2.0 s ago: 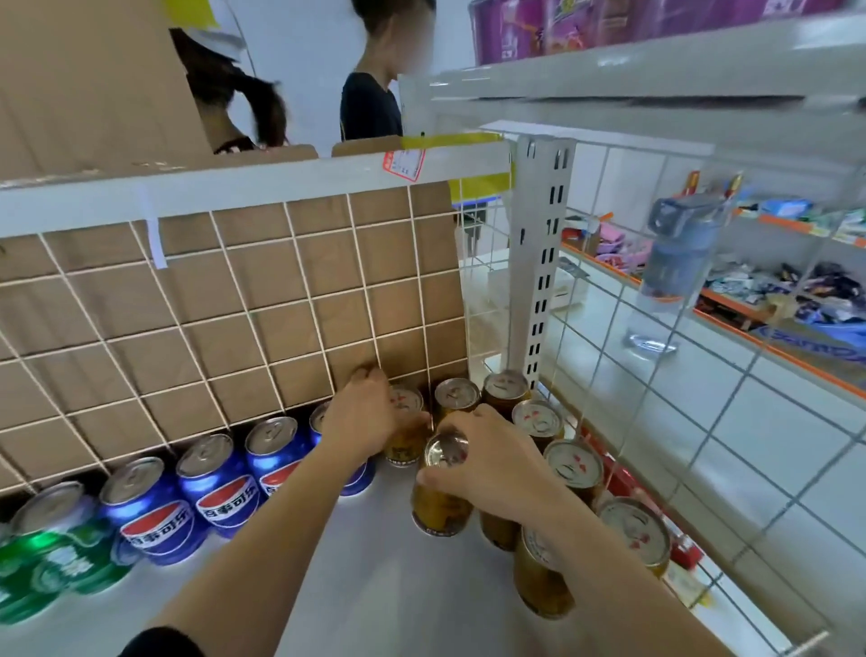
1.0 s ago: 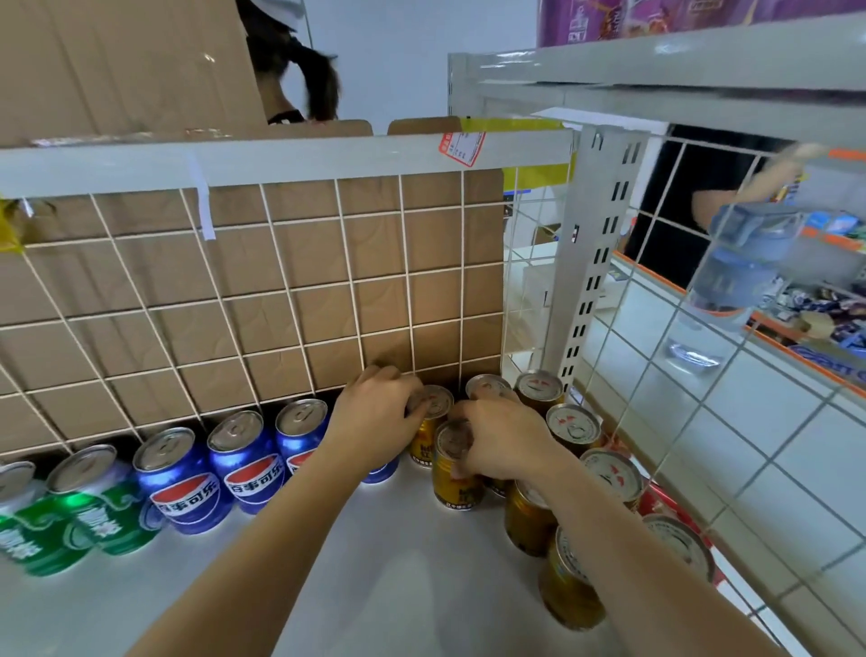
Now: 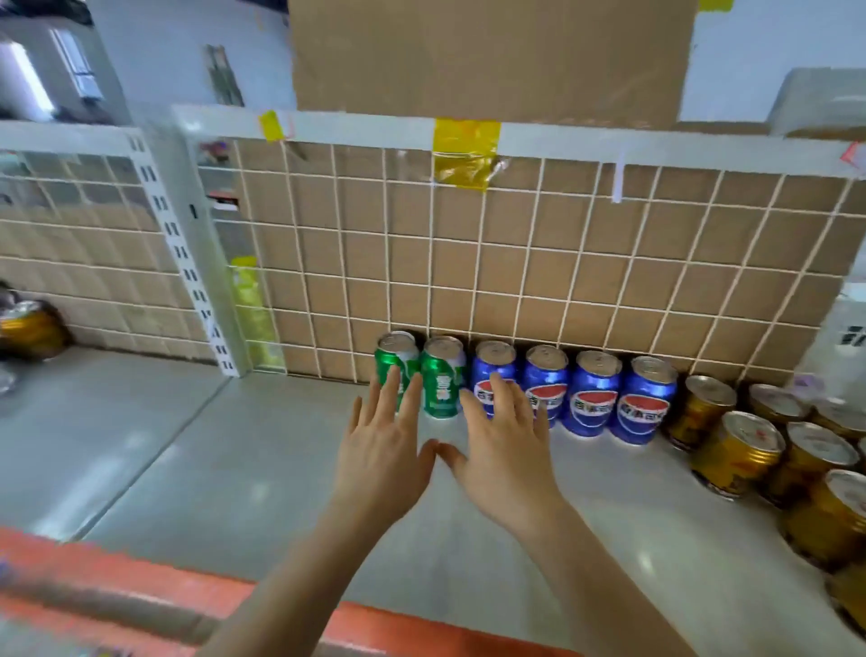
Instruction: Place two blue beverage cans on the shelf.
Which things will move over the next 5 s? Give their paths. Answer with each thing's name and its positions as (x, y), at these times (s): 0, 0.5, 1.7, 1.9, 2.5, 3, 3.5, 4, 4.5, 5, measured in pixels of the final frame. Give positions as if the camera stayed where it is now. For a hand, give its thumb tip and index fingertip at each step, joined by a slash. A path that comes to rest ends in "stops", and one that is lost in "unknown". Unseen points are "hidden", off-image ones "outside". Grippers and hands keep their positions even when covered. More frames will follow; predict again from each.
blue Pepsi can: hidden outside outside outside outside outside outside outside (41, 386) (271, 473)
blue Pepsi can: hidden outside outside outside outside outside outside outside outside (223, 541)
left hand: (441, 426)/(414, 357) (37, 501)/outside outside outside outside outside outside outside/(1, 313) (26, 350)/(106, 342) (288, 455)/(332, 415)
right hand: (432, 433)/(460, 377) (24, 507)/(74, 436) outside outside outside outside outside outside/(32, 332) (59, 372)/(116, 355) (299, 477)/(369, 455)

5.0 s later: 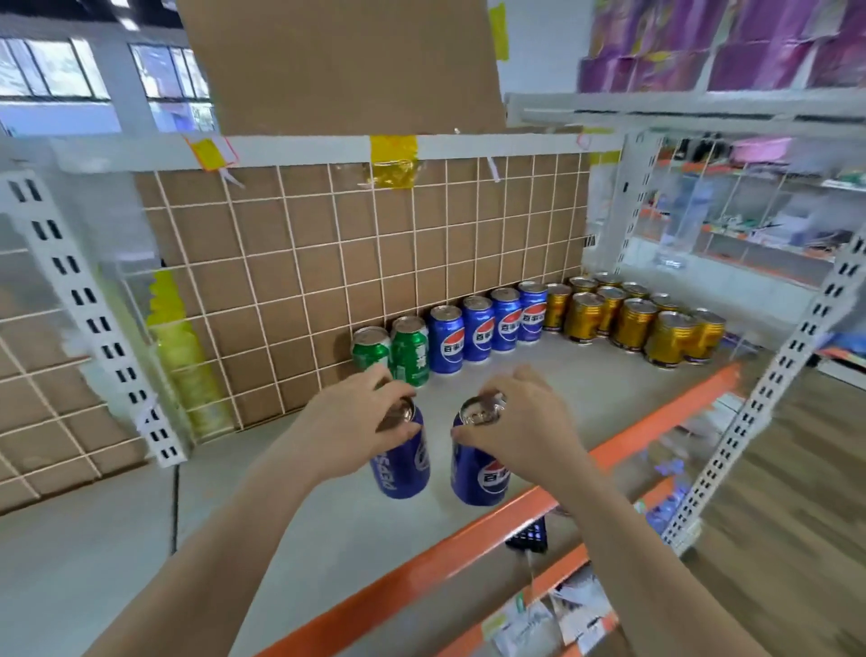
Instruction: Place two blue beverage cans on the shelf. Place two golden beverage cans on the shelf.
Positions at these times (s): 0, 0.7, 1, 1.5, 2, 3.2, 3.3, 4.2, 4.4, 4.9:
blue Pepsi can: (399, 451) (524, 342) (530, 335) (532, 333) (528, 335) hidden hidden hidden hidden hidden
blue Pepsi can: (480, 454) (564, 346) (564, 328) (561, 323) (555, 324) hidden hidden hidden hidden hidden
left hand: (423, 417)/(423, 380) (533, 321)/(540, 297) (529, 315)/(542, 301) (545, 315)/(521, 291) (539, 317)/(516, 290) (189, 549)/(106, 519) (89, 624)/outside outside outside outside
right hand: (448, 422)/(475, 385) (547, 324)/(555, 305) (550, 314)/(551, 299) (560, 316)/(547, 297) (547, 312)/(541, 289) (205, 562)/(196, 507) (109, 642)/(102, 574) outside outside outside

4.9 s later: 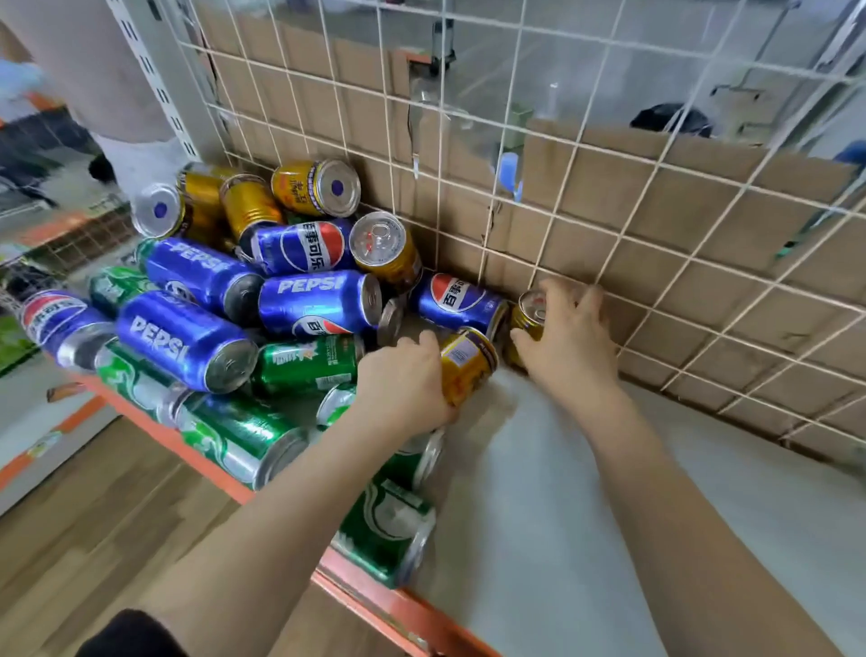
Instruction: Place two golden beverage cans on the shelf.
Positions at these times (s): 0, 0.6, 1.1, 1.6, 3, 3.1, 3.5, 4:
golden beverage can: (464, 366) (481, 369) (809, 519) hidden hidden hidden hidden hidden
golden beverage can: (530, 325) (561, 379) outside hidden hidden hidden hidden hidden
left hand: (457, 394)/(424, 346) (507, 366)/(481, 304) outside/(841, 435) unknown
right hand: (518, 330)/(540, 292) (534, 363)/(583, 332) outside unknown

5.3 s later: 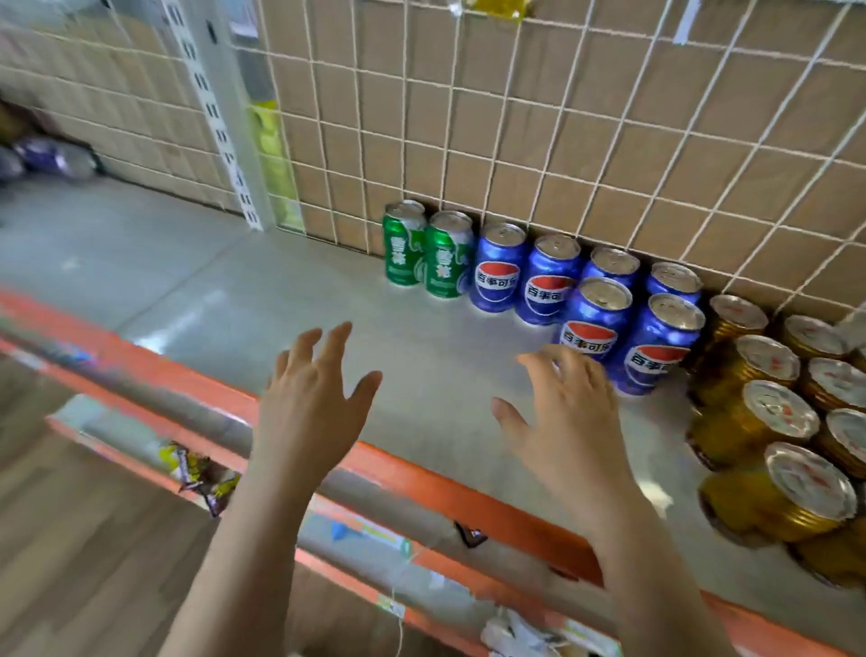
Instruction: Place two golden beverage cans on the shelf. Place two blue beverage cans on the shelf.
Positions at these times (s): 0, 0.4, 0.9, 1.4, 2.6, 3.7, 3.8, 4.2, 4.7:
left hand: (373, 370)/(342, 319) (35, 379)/outside outside outside outside outside outside outside outside
right hand: (498, 416)/(524, 373) (223, 363)/(246, 325) outside/(19, 280) outside outside outside outside outside outside

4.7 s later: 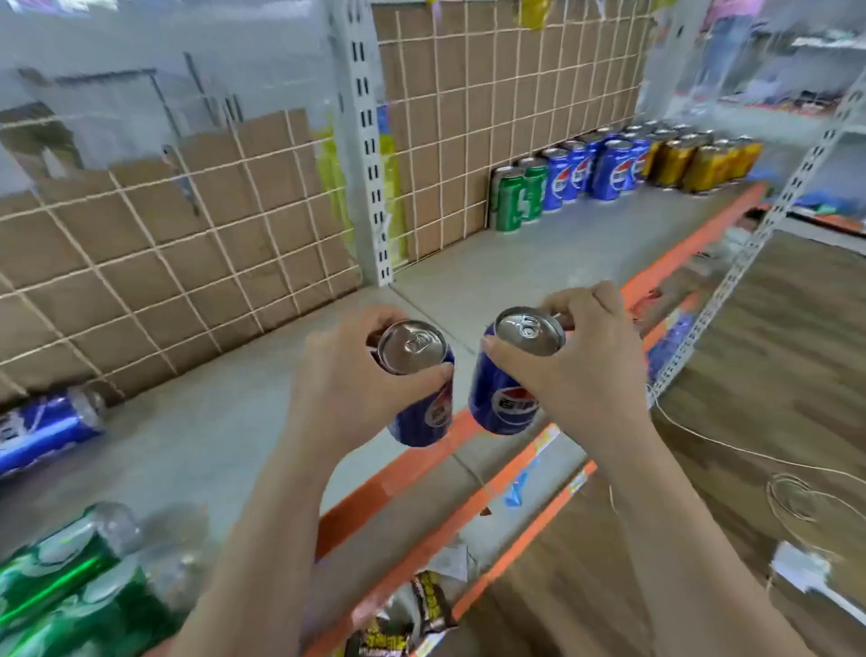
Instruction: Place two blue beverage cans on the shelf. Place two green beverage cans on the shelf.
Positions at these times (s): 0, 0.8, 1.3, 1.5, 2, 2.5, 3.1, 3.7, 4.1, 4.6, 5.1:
blue Pepsi can: (417, 385) (674, 239) (624, 190) (608, 188) (581, 181) (574, 189) stops
blue Pepsi can: (513, 373) (745, 242) (671, 188) (643, 180) (607, 171) (602, 174) stops
left hand: (449, 373)/(418, 327) (696, 219)/(672, 186) (637, 179)/(623, 148) (618, 178)/(606, 148) (592, 171)/(575, 149) (595, 178)/(559, 156) (596, 174)/(559, 151) (556, 243)/(523, 240) (513, 381)/(461, 391) (386, 577)/(309, 627) (44, 651)/outside
right hand: (481, 341)/(532, 311) (733, 215)/(759, 203) (662, 162)/(673, 151) (633, 157)/(638, 147) (602, 154)/(600, 146) (601, 166)/(584, 146) (596, 171)/(587, 146) (572, 244)/(555, 227) (515, 338)/(481, 315) (372, 489)/(325, 463) (27, 600)/outside

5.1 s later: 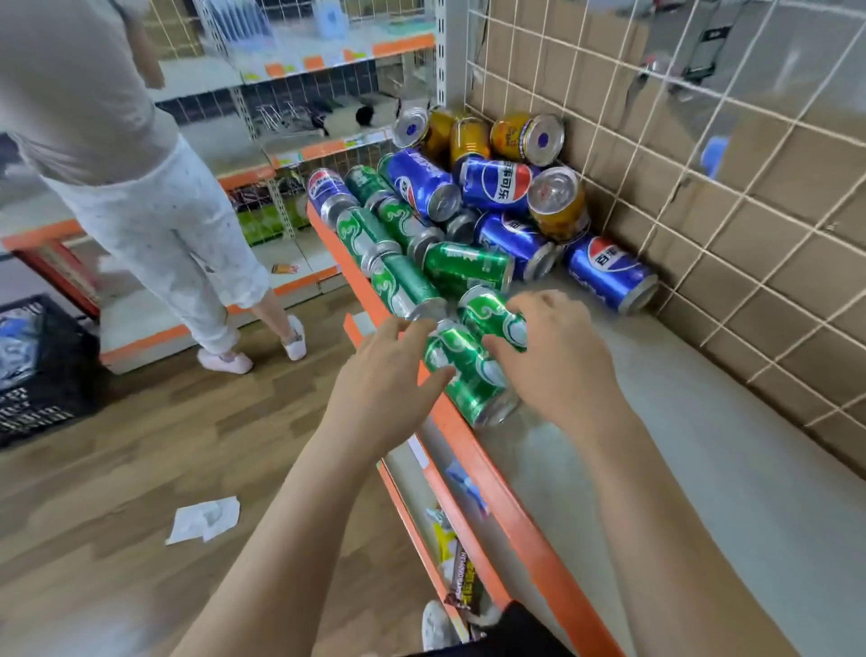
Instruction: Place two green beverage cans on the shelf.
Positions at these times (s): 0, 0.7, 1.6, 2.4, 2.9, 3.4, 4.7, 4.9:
green beverage can: (470, 375) (471, 374) (544, 372) outside hidden outside outside outside
green beverage can: (494, 318) (503, 335) (634, 364) outside hidden hidden outside outside
left hand: (454, 357)/(435, 315) (440, 381)/(475, 306) (582, 353)/(560, 317) outside unknown
right hand: (484, 334)/(508, 303) (460, 307)/(502, 290) (611, 335)/(655, 318) unknown

